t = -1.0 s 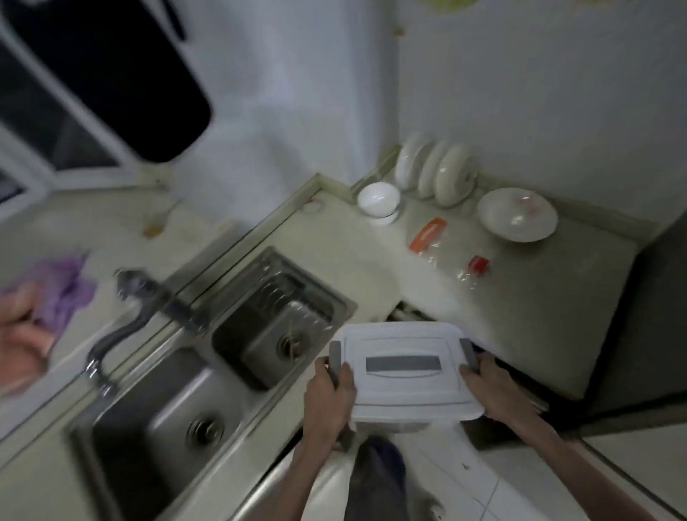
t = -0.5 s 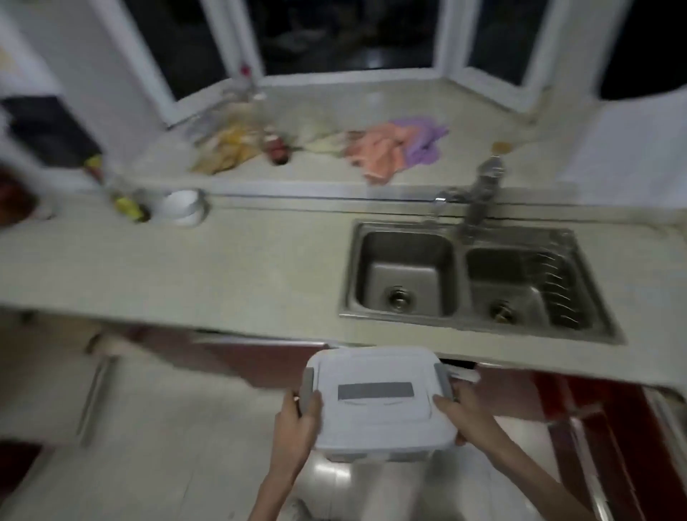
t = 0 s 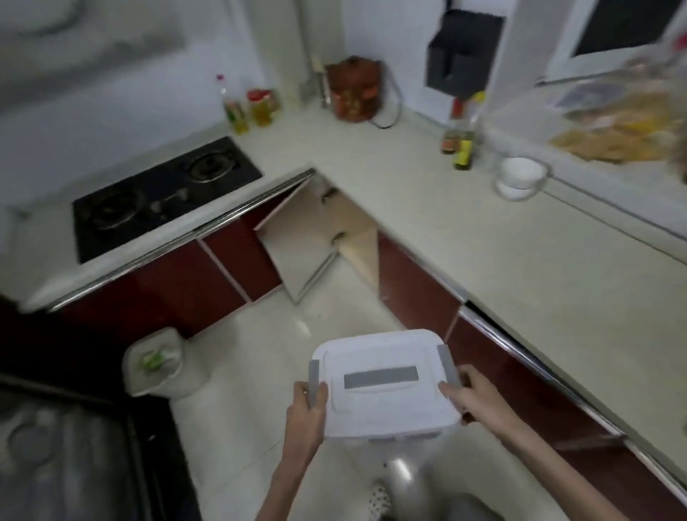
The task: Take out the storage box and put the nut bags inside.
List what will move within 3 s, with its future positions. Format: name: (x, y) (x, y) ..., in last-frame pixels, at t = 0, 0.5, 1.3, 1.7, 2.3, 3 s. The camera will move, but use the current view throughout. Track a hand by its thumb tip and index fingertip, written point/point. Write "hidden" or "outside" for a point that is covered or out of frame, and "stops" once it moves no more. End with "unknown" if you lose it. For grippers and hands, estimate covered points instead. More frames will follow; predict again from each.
white storage box with grey handle and latches: (382, 387) (335, 280) (333, 260) (361, 249) (347, 218) (347, 218)
cabinet door with silvery inner face: (297, 236) (297, 236) (297, 236) (297, 236) (297, 236) (315, 216)
left hand: (322, 383)/(319, 394) (299, 277)/(292, 280) (317, 258)/(314, 257) (340, 241)/(342, 241) (322, 237)/(329, 235) (282, 226)/(284, 231)
right hand: (440, 386)/(445, 382) (366, 279)/(376, 276) (346, 275)/(355, 278) (369, 258)/(374, 261) (324, 265)/(318, 263) (285, 217)/(288, 217)

